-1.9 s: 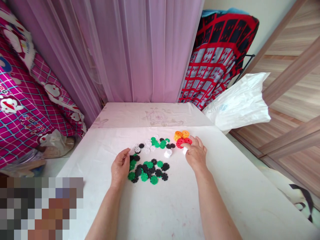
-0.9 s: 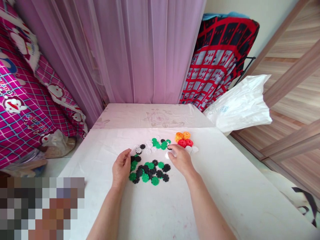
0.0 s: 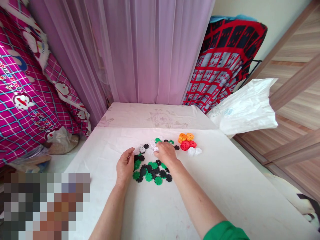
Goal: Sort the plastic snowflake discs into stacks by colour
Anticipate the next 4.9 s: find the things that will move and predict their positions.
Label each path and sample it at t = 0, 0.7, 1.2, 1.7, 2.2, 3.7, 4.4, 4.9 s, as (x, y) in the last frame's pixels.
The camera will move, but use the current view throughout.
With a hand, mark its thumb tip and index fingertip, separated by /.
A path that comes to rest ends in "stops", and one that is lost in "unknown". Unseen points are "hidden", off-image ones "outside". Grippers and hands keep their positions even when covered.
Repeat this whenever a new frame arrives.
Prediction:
white snowflake disc: (156, 149) (174, 152) (172, 153) hidden hidden hidden hidden hidden
white snowflake disc: (151, 151) (151, 151) (151, 151) (151, 152) (175, 148) hidden hidden hidden
right hand: (157, 151)/(158, 148) (176, 154)/(174, 149) (175, 152)/(170, 149) (151, 153)/(153, 151) (174, 151)/(173, 148) (164, 152)/(160, 154) (173, 144)/(169, 143) (170, 143)/(167, 143)

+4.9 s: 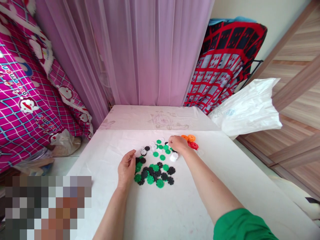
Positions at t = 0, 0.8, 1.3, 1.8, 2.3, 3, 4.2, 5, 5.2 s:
white snowflake disc: hidden (157, 154) (176, 147) (175, 153) hidden hidden hidden hidden hidden
white snowflake disc: hidden hidden hidden hidden hidden (159, 146) (174, 147) hidden hidden
right hand: (172, 144)/(169, 145) (159, 158)/(156, 156) (174, 150)/(173, 144) (175, 156)/(173, 148) (168, 150)/(165, 150) (163, 149)/(159, 149) (175, 150)/(171, 143) (168, 152)/(164, 148) (161, 152)/(160, 149)

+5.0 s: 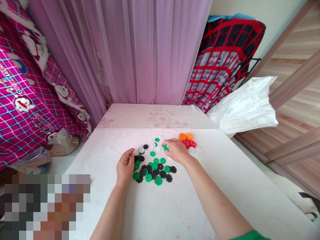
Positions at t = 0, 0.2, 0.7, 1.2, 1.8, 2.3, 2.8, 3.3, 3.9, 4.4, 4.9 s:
stack of white snowflake discs: (172, 154) (172, 154) (172, 154) (172, 154) (172, 154) (172, 154) (172, 154) (174, 152) (177, 152) (182, 151) (183, 151)
white snowflake disc: (158, 149) (158, 148) (159, 148) (175, 149) hidden hidden hidden hidden hidden hidden hidden
left hand: (133, 154)/(133, 150) (133, 154)/(133, 150) (125, 153)/(128, 149) (127, 153)/(128, 149) (132, 154)/(134, 149) (167, 162)/(167, 155) (169, 162)/(169, 159) (171, 162)/(171, 157) (174, 161)/(175, 156) (178, 161)/(179, 156) (180, 161)/(181, 156)
right hand: (167, 150)/(163, 146) (159, 151)/(158, 147) (160, 150)/(159, 143) (177, 152)/(174, 145) (183, 157)/(180, 155) (178, 163)/(174, 159) (177, 163)/(173, 159) (178, 163)/(174, 159) (181, 163)/(178, 157) (184, 163)/(182, 157) (185, 163)/(184, 157)

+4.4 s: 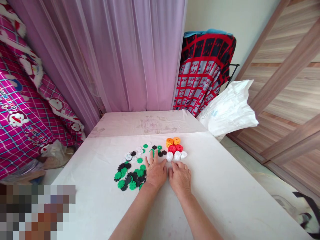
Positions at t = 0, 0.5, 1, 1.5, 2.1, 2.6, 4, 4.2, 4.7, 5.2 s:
left hand: (165, 167)/(167, 162) (167, 167)/(169, 161) (163, 168)/(165, 161) (147, 172)/(152, 164) (143, 174)/(149, 166) (142, 174)/(148, 167) (139, 173)/(144, 166) stops
right hand: (172, 168)/(171, 163) (173, 168)/(172, 163) (180, 168)/(178, 166) (180, 165)/(178, 163) (179, 164)/(177, 163) (178, 163)/(177, 162) (188, 161)/(188, 154) (187, 161)/(186, 154) (187, 162)/(186, 155) (175, 167)/(174, 167)

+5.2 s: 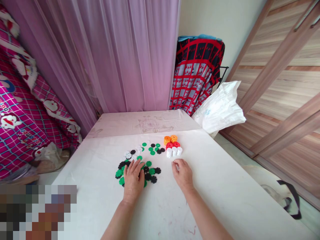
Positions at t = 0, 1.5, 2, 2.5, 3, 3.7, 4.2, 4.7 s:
left hand: (140, 169)/(145, 164) (121, 166)/(124, 165) (138, 170)/(137, 158) (132, 170)/(133, 163) (141, 175)/(139, 163) (141, 174)/(142, 165) (128, 166)/(132, 162) (119, 162)/(122, 160)
right hand: (174, 162)/(173, 163) (142, 158)/(138, 154) (145, 157)/(141, 156) (155, 160)/(152, 157) (143, 160)/(140, 161) (153, 159)/(150, 159) (150, 159)/(147, 158) (140, 162)/(140, 158)

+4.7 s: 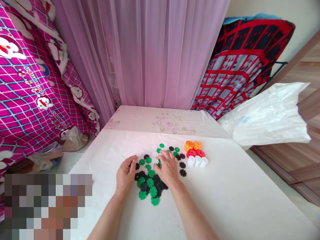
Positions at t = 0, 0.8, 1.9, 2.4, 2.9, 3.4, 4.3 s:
small stack of white snowflake discs: (156, 161) (165, 163) (163, 155) (165, 162) stops
left hand: (135, 160)/(137, 157) (128, 157)/(131, 156) (129, 158)/(132, 156) (130, 158)/(132, 156) (130, 158)/(133, 156) (130, 160)/(132, 156) (141, 154)/(142, 151)
right hand: (156, 163)/(156, 160) (166, 164)/(166, 160) (163, 156)/(163, 154) (167, 164)/(166, 160) (166, 166)/(165, 163) (166, 165)/(164, 160) (176, 168)/(173, 167)

